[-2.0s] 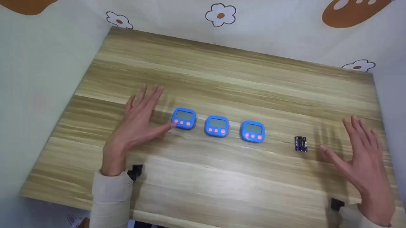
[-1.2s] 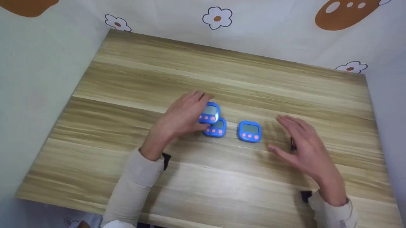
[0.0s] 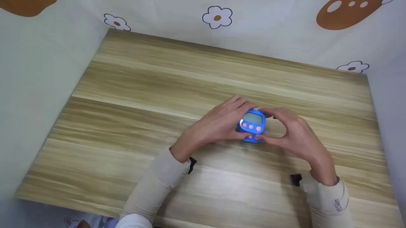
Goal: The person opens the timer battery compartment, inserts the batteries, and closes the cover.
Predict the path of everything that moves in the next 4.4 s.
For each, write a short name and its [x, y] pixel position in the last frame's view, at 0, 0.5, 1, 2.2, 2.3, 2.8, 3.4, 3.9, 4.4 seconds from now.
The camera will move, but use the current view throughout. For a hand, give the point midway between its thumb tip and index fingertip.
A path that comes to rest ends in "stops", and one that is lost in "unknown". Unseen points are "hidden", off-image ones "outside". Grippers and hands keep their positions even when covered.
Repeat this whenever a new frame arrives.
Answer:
blue digital timer: [252, 122] [255, 122] [259, 117] [254, 118] [255, 120] [260, 118] [253, 122] stops
left hand: [252, 124] [256, 125] [257, 120] [256, 124] [256, 125] [257, 122] [257, 116] [258, 117] [260, 118]
right hand: [256, 127] [257, 125] [264, 124] [260, 126] [259, 126] [263, 124] [257, 127] [258, 127] [263, 127]

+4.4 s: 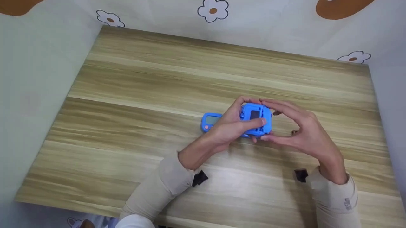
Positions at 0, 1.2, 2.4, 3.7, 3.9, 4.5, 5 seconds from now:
blue battery cover: [268, 120] [282, 138] [281, 141] stops
black AAA battery: hidden [294, 138] [290, 128] [271, 122] [270, 122] [268, 120] [266, 120]
left hand: [260, 113] [259, 116] [262, 122] [267, 123] [268, 122] [266, 121] [265, 120]
right hand: [263, 123] [280, 140] [287, 133] [274, 126] [273, 126] [270, 123] [277, 124]

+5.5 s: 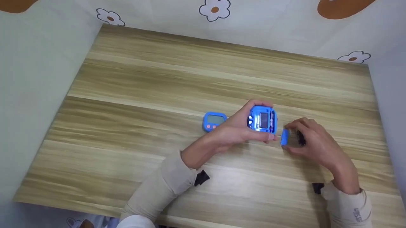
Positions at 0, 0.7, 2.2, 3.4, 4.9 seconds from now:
blue battery cover: [285, 137] [283, 138] [273, 120] [274, 120] hidden
right hand: [283, 140] [282, 141] [273, 123] [277, 123] [272, 126]

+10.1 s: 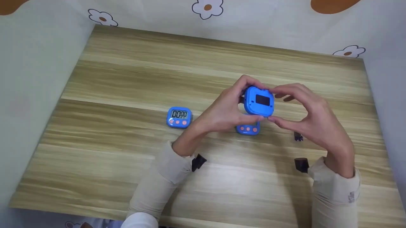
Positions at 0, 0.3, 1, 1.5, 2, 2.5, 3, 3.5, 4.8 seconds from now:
blue battery cover: hidden hidden [270, 101] [273, 102] [267, 107] [268, 108] [274, 103] [278, 108] [270, 109]

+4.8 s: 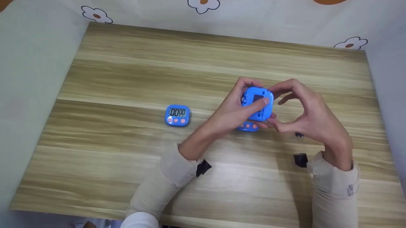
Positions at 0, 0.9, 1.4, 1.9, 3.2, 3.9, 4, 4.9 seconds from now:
blue digital timer: [258, 104] [251, 103] [252, 105] [255, 98] [263, 101] [269, 103] [268, 102] [265, 97]
blue battery cover: [269, 106] [262, 103] [263, 106] [267, 99] [274, 101] [290, 107] [287, 104] [274, 95]
left hand: [263, 95] [258, 91] [260, 96] [260, 94] [267, 102] [273, 104] [272, 103] [266, 97]
right hand: [269, 108] [260, 107] [261, 110] [265, 102] [273, 96] [285, 104] [284, 102] [273, 90]

